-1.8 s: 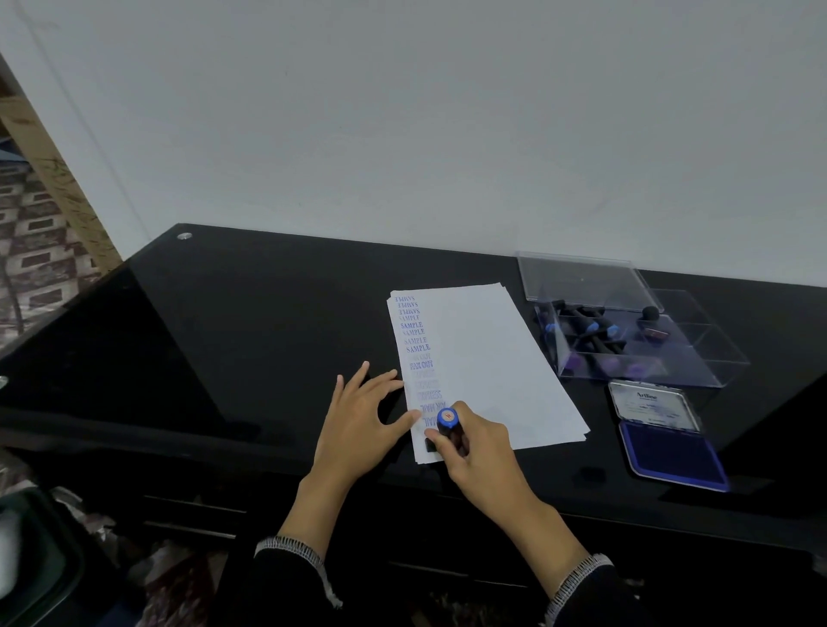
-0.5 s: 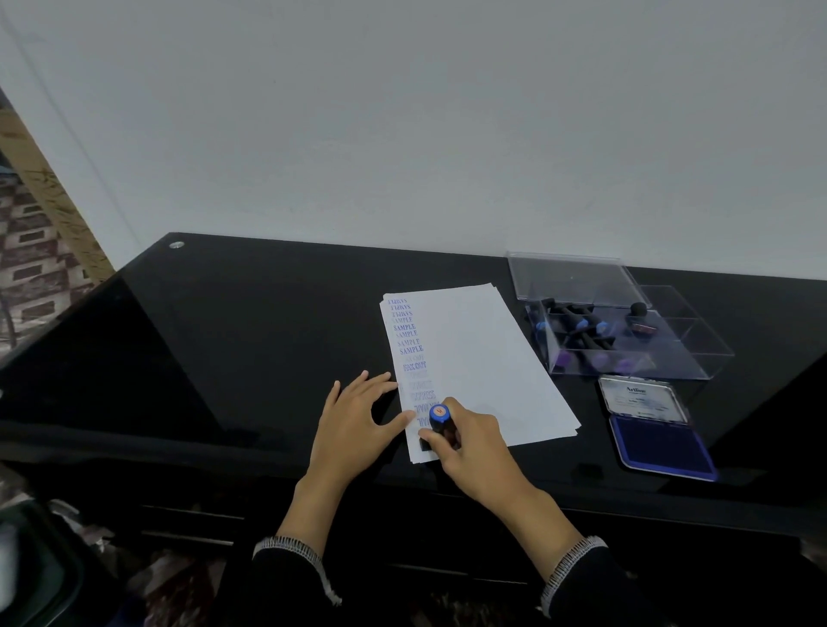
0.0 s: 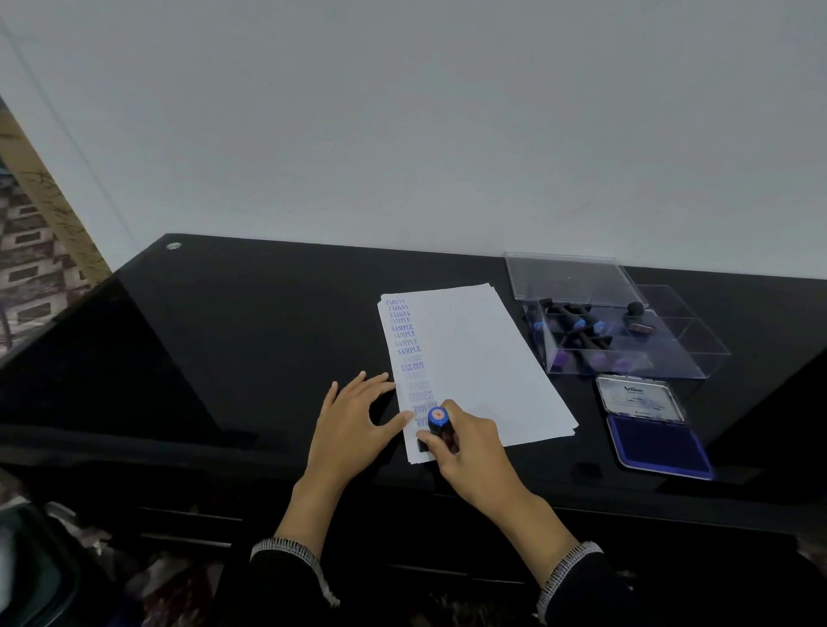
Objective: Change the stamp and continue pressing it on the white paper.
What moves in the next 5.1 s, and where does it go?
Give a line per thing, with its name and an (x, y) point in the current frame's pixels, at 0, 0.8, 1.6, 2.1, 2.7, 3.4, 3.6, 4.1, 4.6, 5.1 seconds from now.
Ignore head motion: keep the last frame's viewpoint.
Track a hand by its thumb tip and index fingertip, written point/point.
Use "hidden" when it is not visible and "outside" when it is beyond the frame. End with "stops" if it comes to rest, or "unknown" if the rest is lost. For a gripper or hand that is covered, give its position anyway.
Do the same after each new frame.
black rubber stamp with bright blue cap: (438, 427) (439, 429) (439, 427) (439, 425) (503, 389) (513, 390) (540, 385) (547, 382) (666, 338) (647, 289)
left hand: (409, 407)/(395, 377) (409, 406)/(395, 376) (410, 407)/(395, 377) (408, 407)/(396, 377) (409, 407)/(397, 377) (410, 407)/(397, 376) (409, 406)/(396, 377) (417, 376)/(411, 361) (520, 357)/(527, 349) (518, 361)/(526, 354)
right hand: (418, 430)/(434, 425) (417, 432)/(432, 424) (416, 431)/(431, 423) (419, 428)/(434, 425) (487, 380)/(494, 399) (499, 392)/(502, 384) (532, 389)/(532, 374) (539, 387)/(542, 371) (654, 339)/(656, 328) (642, 292)/(646, 287)

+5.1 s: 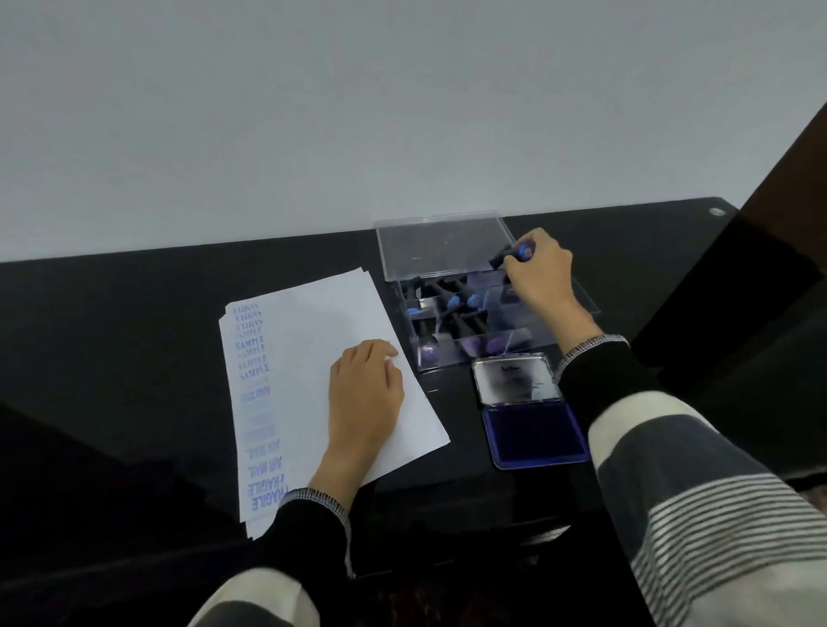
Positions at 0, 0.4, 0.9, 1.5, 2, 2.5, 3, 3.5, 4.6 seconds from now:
black rubber stamp with bright blue cap: (513, 255) (498, 270) (495, 271) (492, 288) stops
black rubber stamp with dark blue cap: hidden hidden hidden hidden hidden hidden (554, 338) (554, 398) (543, 406)
left hand: (385, 365)/(394, 355) (385, 365)/(393, 357) (385, 366)/(393, 357) (385, 365)/(393, 354) (386, 365)/(394, 356) (391, 364)/(396, 357) (438, 390)/(445, 381) (515, 469)/(488, 391) (253, 409)/(234, 381)
right hand: (510, 258)/(514, 250) (490, 269)/(503, 266) (491, 272)/(495, 269) (479, 273)/(482, 281) (479, 288)/(486, 285) (519, 268)/(529, 257) (540, 332)/(552, 329) (535, 399)/(543, 380) (535, 411)/(544, 391)

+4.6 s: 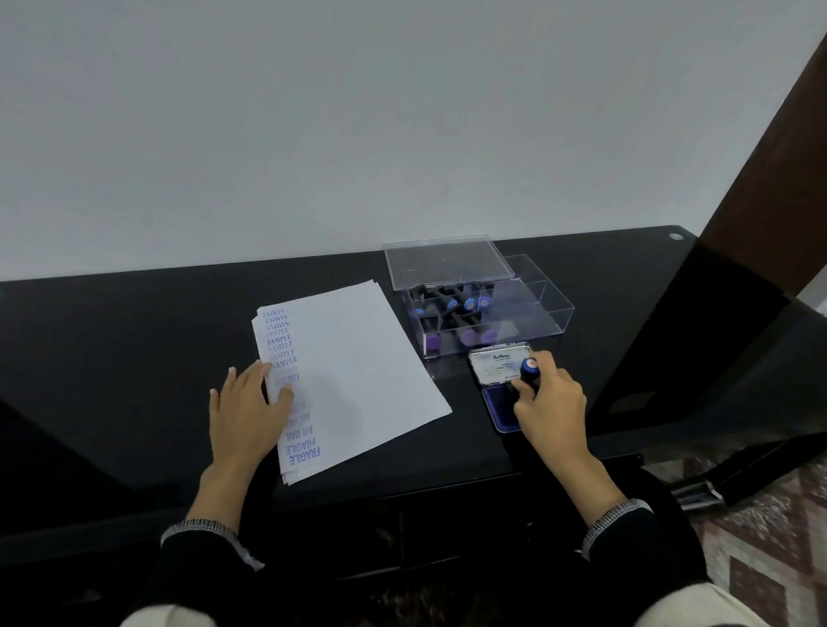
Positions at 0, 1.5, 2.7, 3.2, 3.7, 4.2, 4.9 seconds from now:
black rubber stamp with dark blue cap: (527, 375) (526, 373) (407, 367) (332, 315) (297, 311) (293, 316) (291, 317)
stack of white paper: (345, 374) (345, 374) (349, 398) (355, 403) (353, 388) stops
left hand: (284, 387)/(267, 365) (285, 384)/(272, 371) (281, 408)/(276, 382) (260, 354)/(255, 337) (264, 352)/(257, 334) (264, 352)/(259, 333) (266, 353)/(269, 327)
right hand: (522, 383)/(528, 366) (519, 382)/(527, 365) (396, 366)/(406, 367) (328, 309)/(332, 305) (292, 310)/(298, 297) (287, 317)/(293, 304) (283, 320)/(290, 307)

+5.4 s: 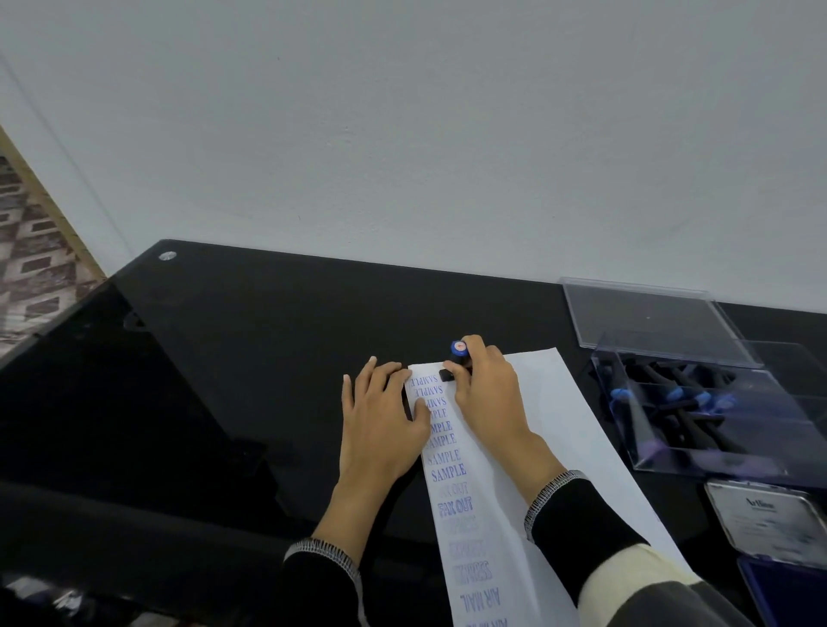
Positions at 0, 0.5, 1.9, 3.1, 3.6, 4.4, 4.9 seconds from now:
black rubber stamp with dark blue cap: (457, 358) (458, 358) (509, 345) outside outside outside outside
left hand: (421, 394)/(408, 362) (422, 392)/(405, 359) (420, 396)/(409, 367) (754, 609)/(740, 561) outside/(747, 560) (532, 440)/(543, 424) (446, 438)/(427, 403)
right hand: (452, 363)/(461, 343) (453, 362)/(461, 344) (501, 342)/(507, 334) outside outside outside outside

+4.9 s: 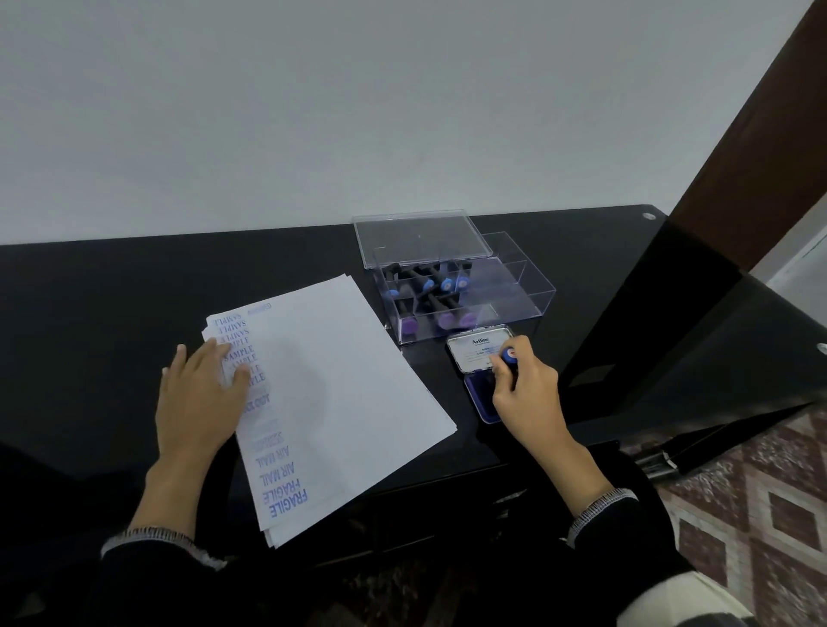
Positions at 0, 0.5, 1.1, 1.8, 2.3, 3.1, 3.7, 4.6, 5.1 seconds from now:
black rubber stamp with dark blue cap: (509, 361) (504, 358) (507, 362) (516, 371) (510, 370) (401, 337) (265, 294) (258, 303) (260, 306)
left hand: (242, 365)/(224, 344) (244, 367)/(225, 347) (243, 368)/(225, 350) (244, 368)/(227, 351) (244, 367)/(225, 347) (244, 375)/(231, 344) (235, 362)/(224, 340) (240, 361)/(236, 325) (242, 362)/(242, 334)
right hand: (499, 360)/(502, 362) (495, 358)/(499, 362) (496, 361)/(500, 366) (513, 362)/(509, 371) (505, 369)/(506, 375) (396, 329)/(399, 320) (260, 291)/(260, 288) (252, 301)/(254, 294) (253, 306)/(257, 293)

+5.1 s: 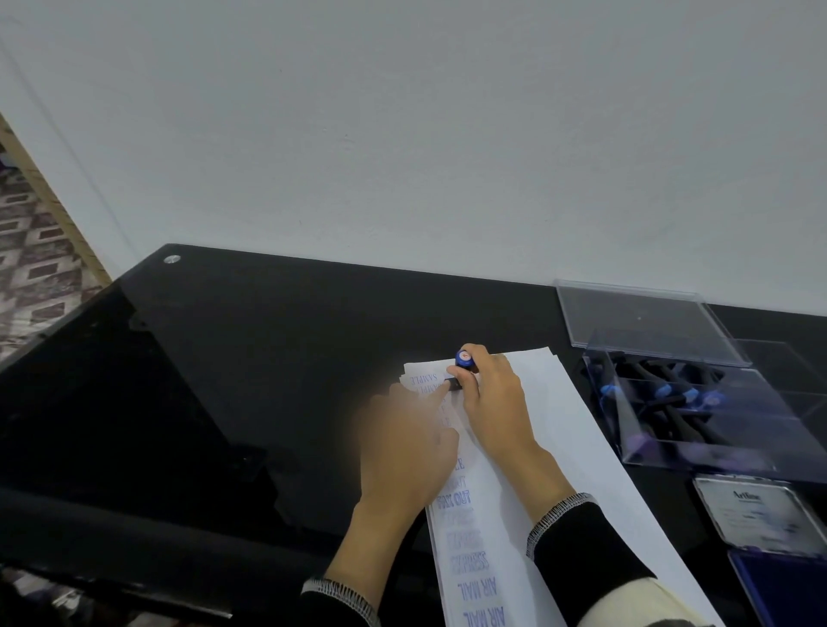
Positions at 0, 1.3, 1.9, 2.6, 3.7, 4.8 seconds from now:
black rubber stamp with dark blue cap: (463, 367) (462, 369) (462, 368) (464, 368) (465, 367) (531, 378)
left hand: (438, 427)/(437, 391) (421, 411)/(396, 370) (421, 411)/(396, 370) (422, 412)/(398, 370) (432, 408)/(400, 366) (433, 411)/(406, 367)
right hand: (457, 366)/(461, 351) (454, 369)/(460, 356) (454, 370)/(459, 359) (452, 371)/(458, 360) (452, 373)/(460, 358) (521, 371)/(531, 367)

